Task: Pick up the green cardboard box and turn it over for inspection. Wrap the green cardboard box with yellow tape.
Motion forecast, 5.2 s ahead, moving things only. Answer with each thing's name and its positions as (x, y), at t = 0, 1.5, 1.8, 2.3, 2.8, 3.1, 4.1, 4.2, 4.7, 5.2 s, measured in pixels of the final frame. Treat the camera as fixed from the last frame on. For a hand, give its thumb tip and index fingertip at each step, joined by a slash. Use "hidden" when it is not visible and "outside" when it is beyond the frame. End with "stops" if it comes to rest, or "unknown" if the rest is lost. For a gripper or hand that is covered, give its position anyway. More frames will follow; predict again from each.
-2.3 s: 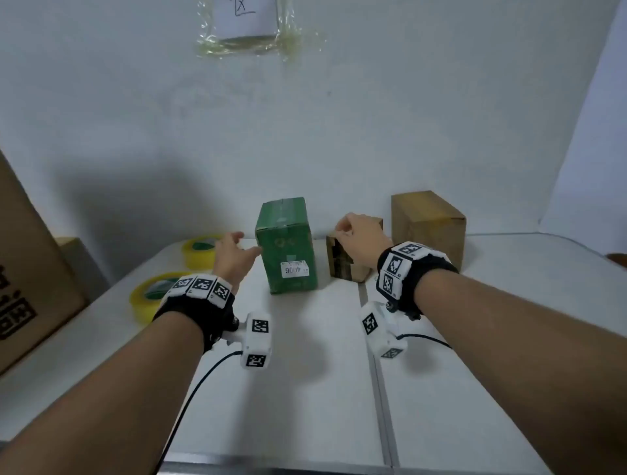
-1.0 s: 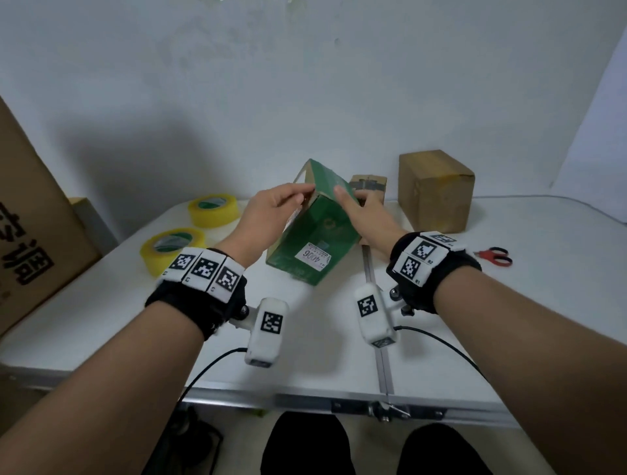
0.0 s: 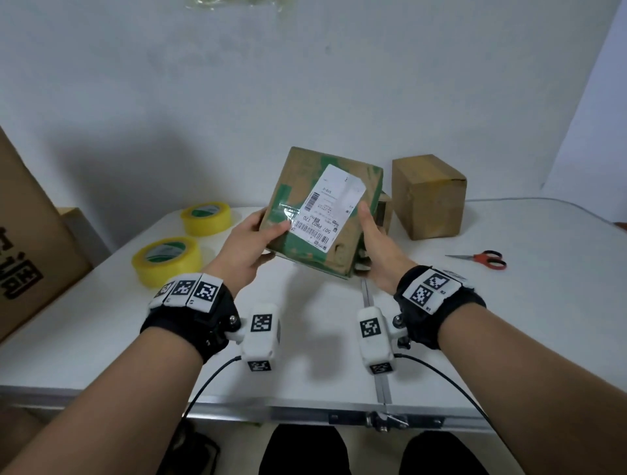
green cardboard box: (322, 212) (349, 242) (351, 249) (352, 240) (357, 241) (348, 241) stops
yellow tape roll: (167, 261) (167, 261) (167, 261) (167, 261) (167, 261) (167, 261) (250, 177) (268, 166) (294, 136) (311, 128)
left hand: (289, 224)/(284, 211) (303, 213)/(293, 187) (309, 226)/(300, 189) (314, 234)/(307, 195) (328, 236)/(321, 198) (282, 222)/(277, 194) (251, 195)/(251, 174) (265, 188)/(265, 164) (307, 138)/(302, 124) (321, 114)/(318, 108)
right hand: (352, 200)/(356, 224) (376, 203)/(383, 212) (379, 213)/(381, 223) (380, 208)/(382, 208) (405, 188)/(396, 183) (375, 175)/(371, 166) (311, 138)/(303, 131) (308, 110)/(301, 111) (316, 122)/(306, 111) (328, 121)/(336, 92)

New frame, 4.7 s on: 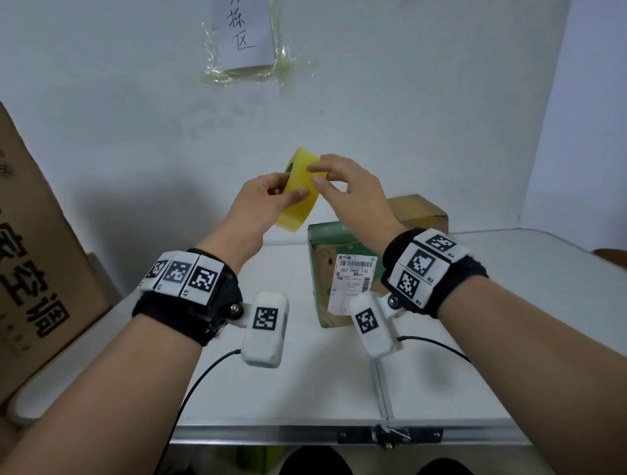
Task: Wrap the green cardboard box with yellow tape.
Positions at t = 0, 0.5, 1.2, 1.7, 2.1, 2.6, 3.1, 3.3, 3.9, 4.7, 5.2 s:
green cardboard box: (348, 273) (348, 273) (351, 274) (315, 254) (300, 262) stops
yellow tape roll: (299, 189) (313, 182) (401, 238) (359, 288) (353, 306) (360, 307) (359, 304) (361, 304) (348, 310) (330, 320) (329, 293)
left hand: (309, 189)/(304, 178) (319, 173)/(317, 168) (334, 276)/(330, 226) (303, 263)/(293, 231) (285, 252)/(275, 217) (343, 275)/(354, 272) (350, 309)/(361, 300) (360, 309)/(357, 297) (322, 272)/(320, 274) (290, 245)/(293, 242) (257, 257)/(273, 230)
right hand: (316, 178)/(308, 169) (325, 178)/(330, 156) (411, 204)/(393, 198) (360, 237)/(352, 236) (354, 274)/(353, 274) (362, 277)/(353, 289) (357, 265)/(347, 284) (361, 262)/(350, 289) (326, 286)/(327, 300) (318, 272)/(313, 276) (314, 247)/(311, 250)

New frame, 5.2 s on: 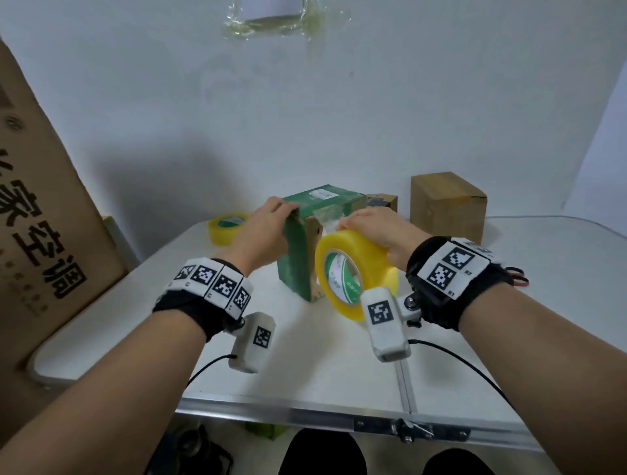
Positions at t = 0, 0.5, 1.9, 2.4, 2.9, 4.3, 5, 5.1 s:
yellow tape roll: (355, 275) (353, 259) (353, 246) (352, 242) (355, 256) hidden (350, 261) (351, 261)
left hand: (276, 230)/(294, 203) (278, 197)/(301, 194) (308, 193)/(299, 202) (303, 191)/(294, 200) (306, 194)/(295, 204) (294, 209)/(318, 204) (319, 222)/(318, 207) (320, 221)/(318, 207)
right hand: (339, 224)/(335, 227) (330, 210)/(330, 217) (340, 196)/(347, 210) (336, 190)/(345, 201) (347, 209)/(352, 224) unknown

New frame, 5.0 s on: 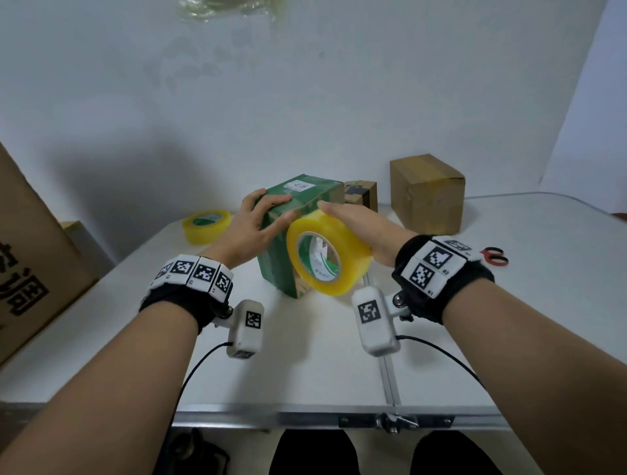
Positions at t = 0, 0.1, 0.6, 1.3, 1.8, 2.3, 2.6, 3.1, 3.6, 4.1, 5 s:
green cardboard box: (295, 232) (297, 233) (288, 240) (274, 234) (286, 228) (292, 261) (296, 262) (299, 264) (303, 267) (299, 270) (315, 262)
yellow tape roll: (327, 254) (328, 254) (298, 196) (307, 232) (339, 232) (313, 235) (313, 237) (314, 236) (301, 224) (293, 219) (287, 195)
left hand: (292, 215)/(291, 199) (293, 215)/(291, 200) (253, 188)/(262, 190) (243, 194)/(247, 208) (245, 190)/(243, 210) (242, 220)/(249, 242) (248, 215)/(254, 225) (266, 221)/(261, 225) (253, 222)/(243, 220) (291, 267)/(246, 227) (293, 271)/(280, 250)
right hand: (309, 201)/(314, 218) (316, 206)/(315, 222) (284, 152)/(286, 159) (293, 173)/(306, 203) (306, 180)/(339, 193) (290, 176)/(312, 206) (293, 178)/(314, 206) (296, 179)/(315, 205) (271, 171)/(294, 195) (265, 166)/(291, 179) (275, 150)/(278, 172)

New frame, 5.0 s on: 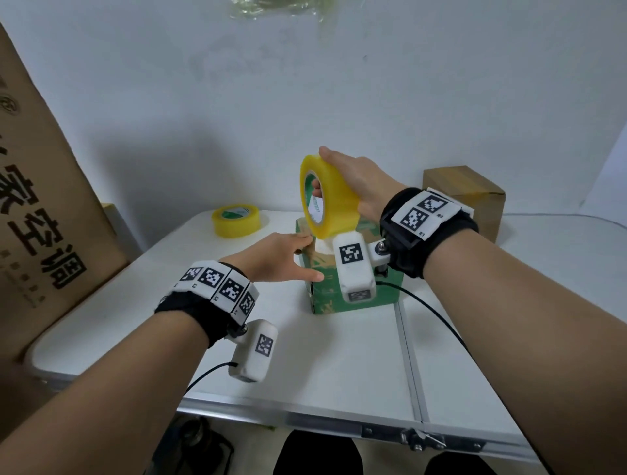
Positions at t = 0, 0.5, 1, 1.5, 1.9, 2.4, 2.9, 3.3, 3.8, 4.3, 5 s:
green cardboard box: (348, 266) (350, 265) (348, 270) (344, 267) (352, 254) stops
yellow tape roll: (328, 197) (331, 192) (337, 231) (356, 266) (355, 296) (356, 312) stops
left hand: (325, 274)/(310, 251) (323, 277)/(317, 238) (325, 272)/(323, 243) (326, 271)/(313, 243) (324, 270)/(316, 246) (325, 268)/(316, 236) (325, 269)/(314, 238) (331, 273)/(323, 243) (312, 254)/(313, 241) (315, 216)/(315, 215) (324, 249)/(337, 239)
right hand: (321, 151)/(321, 174) (313, 142)/(318, 164) (329, 180)/(326, 206) (348, 216)/(342, 241) (347, 248)/(343, 263) (344, 267)/(347, 284) (326, 269)/(345, 254) (338, 261)/(338, 251) (341, 261)/(336, 263) (339, 258)/(338, 259) (341, 256)/(339, 264)

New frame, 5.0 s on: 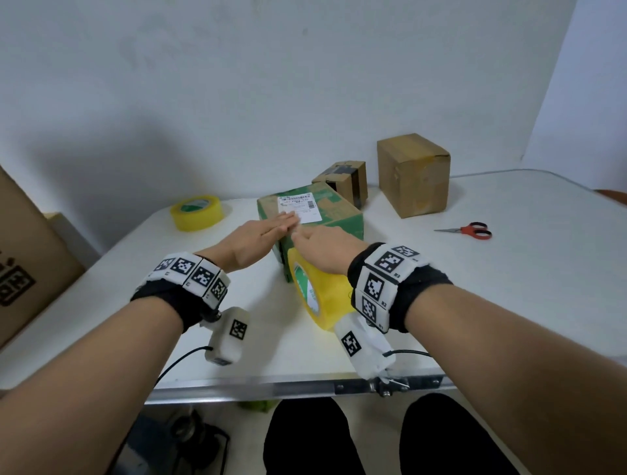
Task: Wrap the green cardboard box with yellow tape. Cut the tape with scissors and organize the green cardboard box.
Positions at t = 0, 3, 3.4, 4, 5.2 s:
yellow tape roll: (319, 286) (313, 272) stops
red-handled scissors: (467, 230) (403, 242) (401, 244) (411, 257) (347, 176)
left hand: (283, 227)/(296, 216) (298, 231)/(298, 209) (297, 230)/(298, 211) (297, 230)/(298, 211) (268, 205)/(270, 205)
right hand: (297, 230)/(299, 239) (391, 229)/(396, 225) (398, 245)/(403, 245) (410, 256)/(416, 256) (349, 185)/(345, 188)

